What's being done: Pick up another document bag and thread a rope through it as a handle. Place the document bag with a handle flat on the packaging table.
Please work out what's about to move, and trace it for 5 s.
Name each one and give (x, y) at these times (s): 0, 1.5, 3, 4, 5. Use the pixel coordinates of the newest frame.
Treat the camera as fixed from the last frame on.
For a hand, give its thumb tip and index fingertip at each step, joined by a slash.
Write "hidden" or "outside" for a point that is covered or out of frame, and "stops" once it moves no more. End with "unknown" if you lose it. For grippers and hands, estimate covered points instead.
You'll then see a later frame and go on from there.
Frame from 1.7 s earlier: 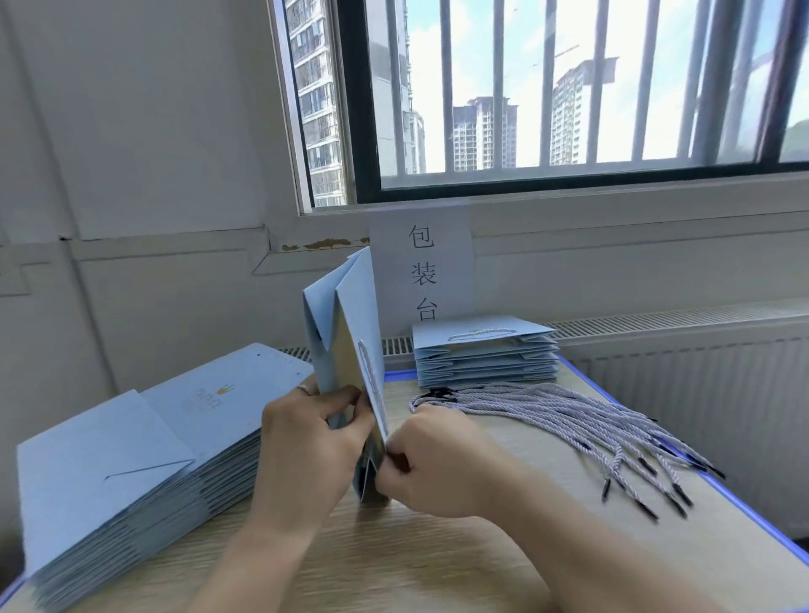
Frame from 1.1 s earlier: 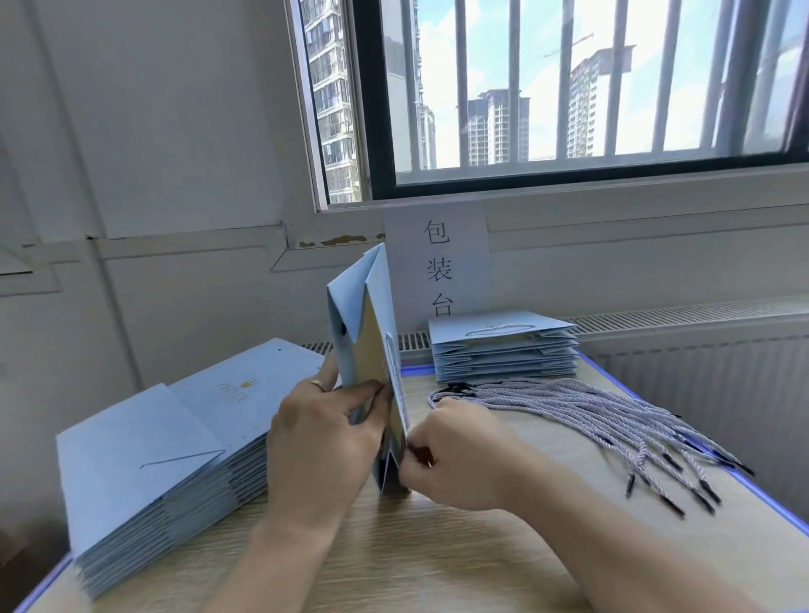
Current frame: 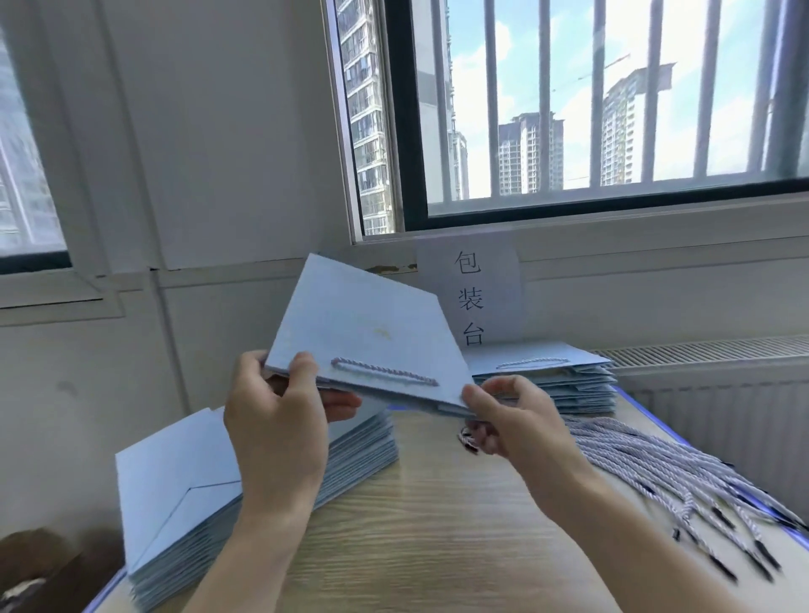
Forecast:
light blue paper bag with rope handles: (373, 335) (514, 357) (515, 361) stops
left hand: (300, 351)/(305, 352) (474, 367)/(452, 358) (514, 372)/(476, 368) (473, 381)/(472, 384) (457, 388)/(461, 399)
right hand: (463, 390)/(475, 392) (580, 374)/(588, 379) (534, 369)/(574, 396) (580, 383)/(581, 406) (586, 393)/(576, 378)

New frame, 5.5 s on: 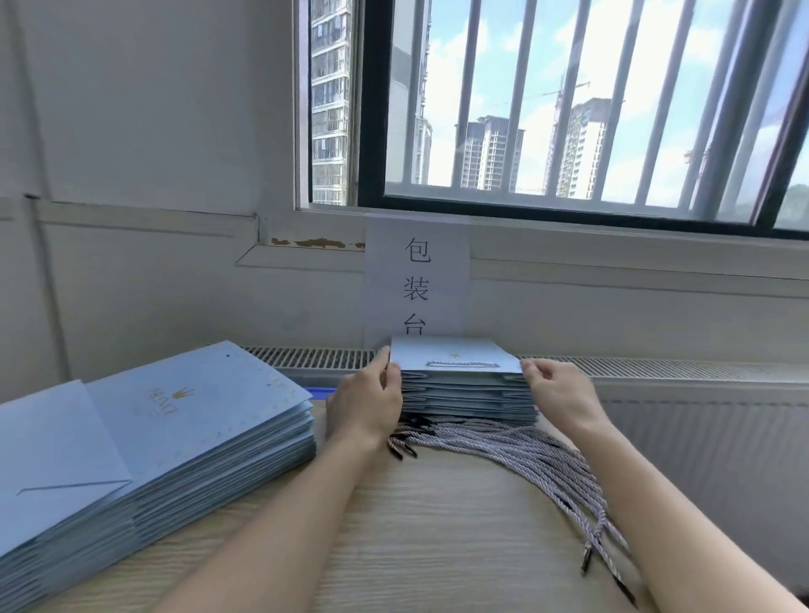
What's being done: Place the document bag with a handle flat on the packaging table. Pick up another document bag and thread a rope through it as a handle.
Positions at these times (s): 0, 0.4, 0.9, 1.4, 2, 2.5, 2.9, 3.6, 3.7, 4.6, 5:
light blue paper bag with gold logo: (114, 423) (114, 423) (114, 423) (114, 423) (133, 425) (185, 386) (316, 340) (372, 432) (370, 434) (332, 395) (353, 400)
twisted rope with black tips: hidden hidden (512, 446) (490, 430) (495, 453) (517, 423) (523, 450) (482, 515) (482, 515) (461, 515) (477, 465)
left hand: (392, 362)/(387, 346) (390, 423)/(396, 425) (394, 454)/(403, 453) (399, 451)/(401, 428) (291, 417)/(283, 408) (308, 323)/(350, 298) (235, 293)/(272, 294) (341, 317)/(383, 319) (372, 332)/(401, 308) (320, 395)/(343, 395) (345, 381)/(374, 363)
right hand: (524, 361)/(519, 364) (416, 442)/(400, 441) (443, 442)/(429, 445) (465, 396)/(451, 395) (441, 400)/(436, 414) (479, 366)/(467, 380) (437, 378)/(463, 412) (358, 476)/(389, 473) (357, 473)/(384, 474) (347, 454)/(392, 470) (401, 383)/(403, 414)

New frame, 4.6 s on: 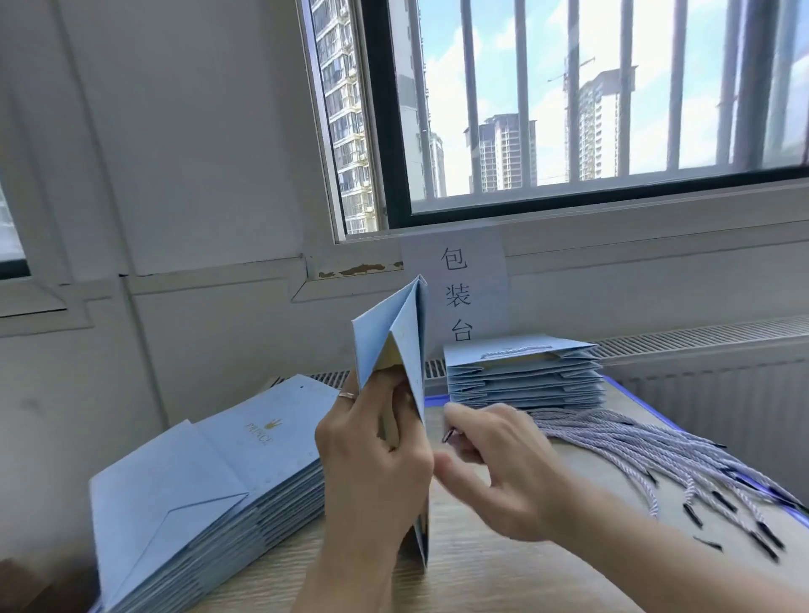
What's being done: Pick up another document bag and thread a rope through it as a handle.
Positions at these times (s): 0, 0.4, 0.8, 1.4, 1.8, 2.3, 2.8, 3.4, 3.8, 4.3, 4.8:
light blue paper bag with gold logo: (398, 404) (419, 405) (426, 405) (430, 403) (416, 395) (402, 400) (393, 404) (402, 407) (407, 404) stops
twisted rope with black tips: (544, 487) (550, 440) (542, 434) (536, 438) (523, 436) (511, 373) (452, 424) (454, 432) (454, 440) stops
left hand: (397, 396)/(416, 393) (418, 379)/(439, 361) (430, 382)/(436, 339) (429, 385)/(441, 380) (414, 404)/(417, 405) (403, 432)/(414, 433) (406, 473)/(430, 469) (424, 478)/(448, 464) (426, 482)/(451, 471) (431, 484)/(447, 465) (434, 483)/(452, 473)
right hand: (430, 444)/(472, 455) (465, 376)/(472, 403) (459, 384)/(453, 403) (444, 395)/(461, 416) (469, 420)/(507, 454) (502, 357)/(501, 444) (450, 467)/(461, 461) (441, 473)/(449, 475) (442, 478)/(450, 482) (438, 463)/(444, 464) (440, 464)/(452, 457)

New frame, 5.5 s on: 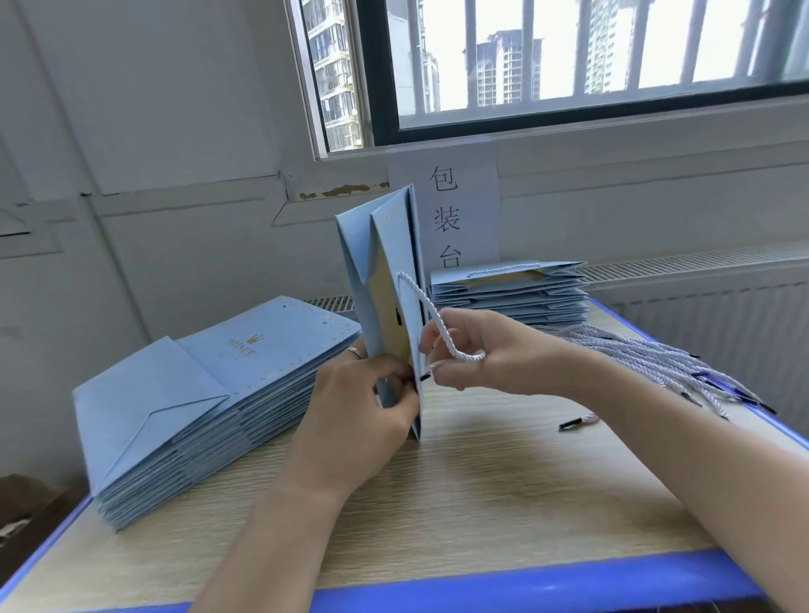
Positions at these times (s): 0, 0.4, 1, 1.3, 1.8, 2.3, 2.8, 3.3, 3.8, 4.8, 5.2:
twisted rope with black tips: (450, 345) (463, 355) (456, 335) (435, 335) (447, 328) (459, 326) (460, 323) (458, 309) (454, 310) (431, 310) (405, 314)
left hand: (415, 387)/(429, 387) (430, 393)/(435, 409) (416, 394)/(421, 418) (415, 389)/(430, 384) (428, 383)/(446, 384) (422, 376)/(437, 389) (431, 395)/(434, 381) (415, 320)/(421, 251) (400, 322)/(407, 325) (398, 311)/(416, 295) (400, 330)/(410, 344)
right hand: (434, 373)/(425, 356) (431, 422)/(429, 371) (410, 357)/(428, 284) (401, 369)/(418, 290) (414, 367)/(416, 288) (418, 370)/(419, 290) (416, 360)/(421, 283) (419, 358)/(409, 279) (413, 367)/(401, 295) (411, 363)/(402, 303) (411, 384)/(407, 345)

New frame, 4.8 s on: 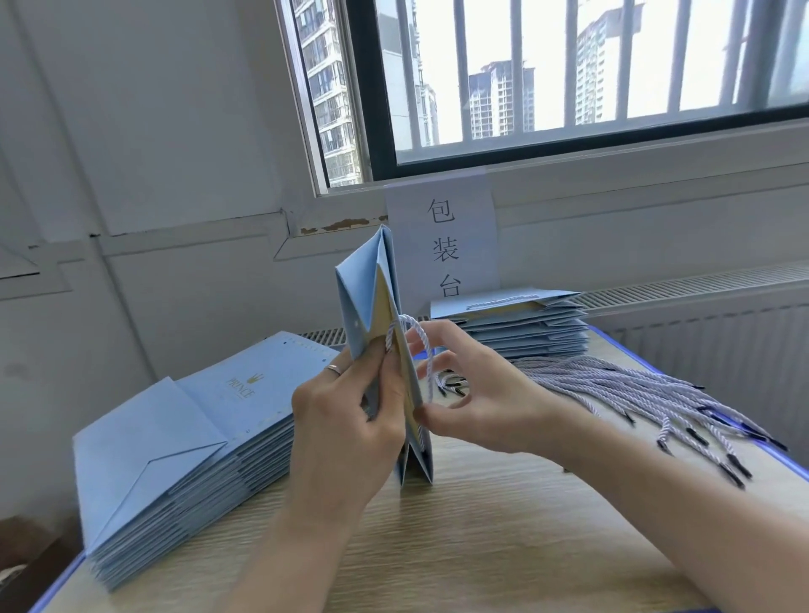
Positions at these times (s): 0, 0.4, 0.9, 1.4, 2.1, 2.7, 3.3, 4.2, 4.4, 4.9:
light blue paper bag with gold logo: (388, 350) (388, 348) (391, 351) (389, 348) (395, 347) (390, 334) (447, 166) (385, 344) (371, 364) (387, 348)
twisted rope with black tips: (427, 354) (402, 356) (413, 361) (407, 365) (415, 365) (390, 355) (390, 192) hidden hidden hidden
left hand: (394, 355)/(412, 339) (398, 372)/(408, 386) (392, 370)/(399, 402) (396, 385)/(379, 425) (399, 397)/(392, 433) (367, 389)/(367, 418) (357, 182)/(346, 209) (388, 301)/(381, 349) (357, 335)/(355, 360) (392, 368)/(401, 369)
right hand: (409, 406)/(399, 345) (410, 427)/(405, 385) (420, 433)/(473, 444) (417, 430)/(468, 438) (424, 430)/(476, 437) (411, 428)/(485, 429) (533, 274)/(577, 317) (412, 418)/(473, 432) (393, 440)/(449, 455) (393, 440)/(435, 461)

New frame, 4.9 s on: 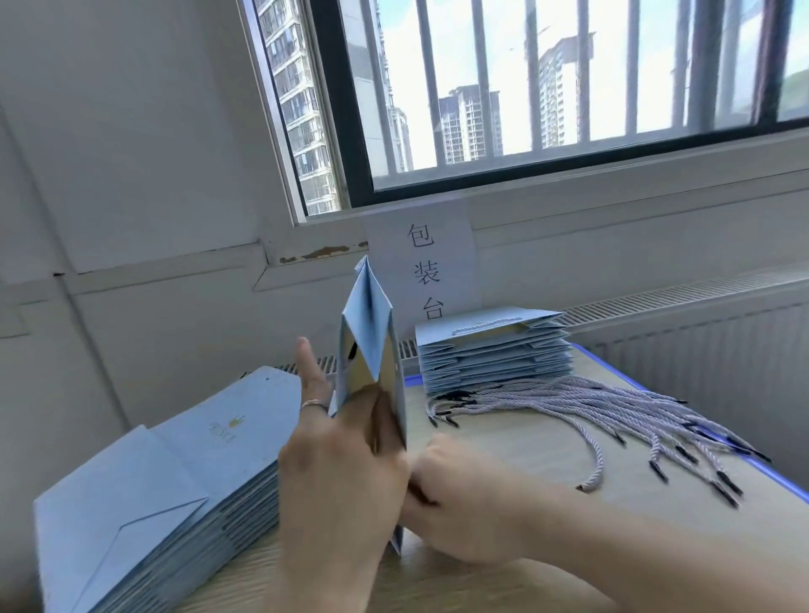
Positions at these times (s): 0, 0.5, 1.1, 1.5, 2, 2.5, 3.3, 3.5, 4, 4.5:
light blue paper bag with gold logo: (375, 386) (353, 398) (352, 398) (347, 401) (357, 398) (362, 404) (371, 393) (372, 388) (379, 386) (386, 385)
twisted rope with black tips: hidden hidden (548, 431) (535, 428) (466, 474) (459, 480) (459, 406) (456, 401) (465, 380) (472, 370)
left hand: (382, 406)/(391, 406) (350, 388)/(378, 378) (342, 387)/(358, 362) (347, 390)/(348, 352) (358, 384)/(358, 352) (364, 389)/(346, 345) (369, 429)/(388, 413) (374, 440)/(391, 415) (399, 468)/(405, 466) (413, 471)/(434, 463)
right hand: (386, 482)/(431, 502) (462, 398)/(440, 393) (451, 409)/(449, 408) (449, 356)/(445, 359) (395, 369)/(390, 352) (392, 373)/(385, 357) (438, 415)/(478, 432) (439, 418)/(471, 464) (433, 457)/(432, 463) (423, 454)/(437, 466)

